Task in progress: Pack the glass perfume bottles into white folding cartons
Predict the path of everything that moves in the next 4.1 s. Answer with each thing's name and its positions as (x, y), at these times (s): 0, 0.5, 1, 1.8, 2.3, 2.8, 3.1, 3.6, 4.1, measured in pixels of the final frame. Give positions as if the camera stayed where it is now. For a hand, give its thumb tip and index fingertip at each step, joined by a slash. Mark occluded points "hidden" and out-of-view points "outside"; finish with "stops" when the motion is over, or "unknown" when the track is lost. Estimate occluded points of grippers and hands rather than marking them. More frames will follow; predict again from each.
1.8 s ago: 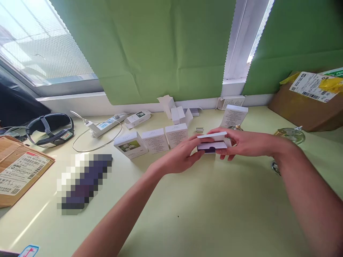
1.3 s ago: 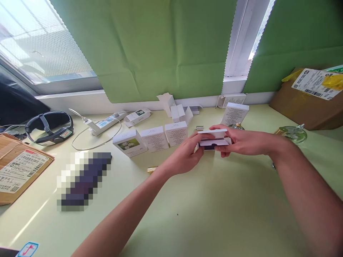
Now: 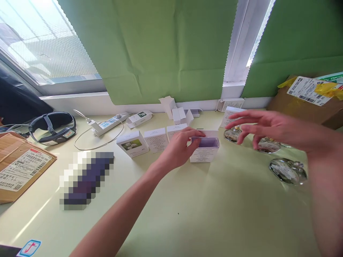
white carton with red rose picture: (204, 149) (204, 141) (204, 148) (206, 153) stops
glass perfume bottle with gold cap: (267, 146) (267, 144) (259, 128) (206, 139) (204, 142) (204, 139) (203, 145) stops
left hand: (200, 139)/(207, 138) (197, 138)/(205, 128) (193, 142)/(204, 131) (198, 149)/(210, 131) (202, 147)/(206, 131) (206, 139)/(207, 136) (205, 142)/(207, 145) (198, 143)/(206, 130) (204, 140)/(208, 144)
right hand: (240, 129)/(227, 120) (273, 143)/(267, 133) (261, 129)/(259, 123) (212, 143)/(211, 138) (209, 147)/(204, 142) (209, 145)/(201, 140) (210, 138)/(203, 132) (218, 138)/(208, 125) (216, 146)/(204, 139)

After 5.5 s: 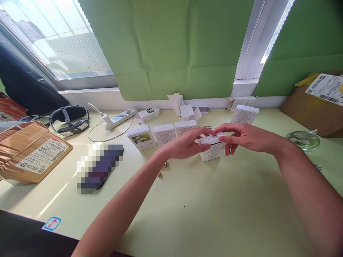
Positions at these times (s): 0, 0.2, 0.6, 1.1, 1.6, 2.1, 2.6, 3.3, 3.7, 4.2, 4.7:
white carton with red rose picture: (213, 148) (212, 149) (212, 148) (212, 149) (212, 149) (213, 148) (214, 148) (211, 146) (210, 146) (203, 134) (202, 135)
left hand: (210, 147)/(217, 138) (211, 147)/(217, 138) (210, 146)/(217, 138) (210, 147)/(219, 138) (211, 147)/(218, 138) (213, 144)/(218, 137) (216, 144)/(218, 136) (215, 135)/(212, 131) (212, 138)/(212, 131) (196, 116)/(200, 118) (196, 118)/(200, 122)
right hand: (219, 143)/(210, 132) (218, 141)/(210, 132) (218, 141)/(210, 133) (220, 144)/(211, 133) (219, 144)/(210, 132) (219, 139)/(211, 131) (225, 145)/(214, 138) (217, 154)/(209, 148) (213, 151)/(209, 148) (222, 148)/(208, 118) (218, 140)/(206, 124)

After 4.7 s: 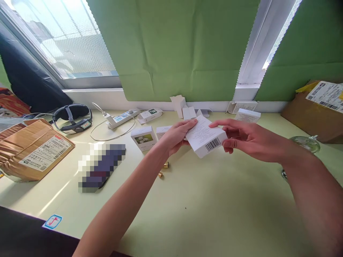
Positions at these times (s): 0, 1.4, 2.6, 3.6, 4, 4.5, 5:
white carton with red rose picture: (205, 136) (212, 153) (229, 151) (223, 168) (224, 168) (223, 169) (221, 169)
left hand: (199, 120)/(203, 124) (216, 151)/(228, 168) (208, 134)/(218, 136) (207, 156)/(212, 150) (214, 164)/(209, 147) (211, 163)/(209, 146) (215, 165)/(201, 143)
right hand: (222, 142)/(209, 126) (215, 135)/(215, 147) (222, 144)/(213, 133) (225, 153)/(225, 152) stops

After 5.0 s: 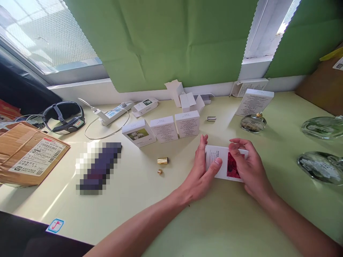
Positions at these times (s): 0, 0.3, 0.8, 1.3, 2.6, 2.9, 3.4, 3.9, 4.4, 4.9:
white carton with red rose picture: (226, 163) (226, 164) (229, 161) (230, 166) (226, 156) (224, 155) (221, 155) (221, 158) stops
left hand: (220, 160)/(202, 135) (221, 162)/(202, 136) (208, 149)/(211, 138) (216, 163)/(223, 150) (209, 153)/(207, 143) (208, 152)/(207, 142) (202, 148)/(205, 140) stops
right hand: (231, 145)/(232, 142) (231, 147)/(233, 143) (235, 141)/(233, 137) (233, 144)/(228, 140) (244, 147)/(238, 143) (245, 153)/(237, 141) (241, 153)/(233, 138) (245, 158)/(231, 143) stops

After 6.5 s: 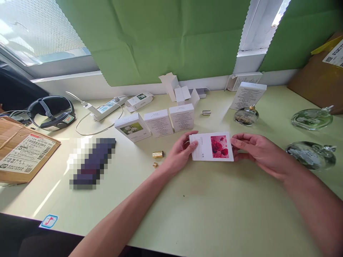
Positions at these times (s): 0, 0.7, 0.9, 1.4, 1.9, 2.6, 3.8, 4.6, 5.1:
left hand: (199, 141)/(199, 133) (194, 152)/(208, 141) (204, 165)/(209, 138) (207, 164)/(201, 132) (200, 166)/(195, 129) (194, 163)/(196, 131) (193, 161)/(196, 132) (195, 162)/(196, 133) (195, 161)/(199, 136)
right hand: (229, 143)/(225, 142) (227, 148)/(229, 141) (228, 161)/(223, 141) (224, 162)/(221, 132) (232, 157)/(222, 133) (229, 160)/(223, 142) (229, 152)/(228, 154) (226, 158)/(219, 149) (230, 149)/(223, 137)

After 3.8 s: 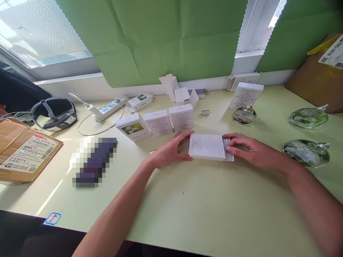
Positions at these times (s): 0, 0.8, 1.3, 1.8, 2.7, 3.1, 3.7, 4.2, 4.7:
white carton with red rose picture: (207, 147) (207, 147) (210, 146) (218, 143) (218, 151) stops
left hand: (193, 160)/(195, 132) (194, 161)/(196, 133) (194, 159)/(198, 135) (197, 148)/(200, 136) (198, 147)/(207, 140) (197, 143)/(206, 138) (203, 153)/(196, 144) (201, 154)/(197, 146) (203, 153)/(198, 143)
right hand: (227, 150)/(226, 153) (224, 156)/(218, 148) (228, 147)/(222, 136) (219, 151)/(221, 129) (226, 140)/(222, 131) (224, 139)/(220, 132) (227, 138)/(222, 132) (227, 139)/(222, 132) (226, 141)/(221, 132)

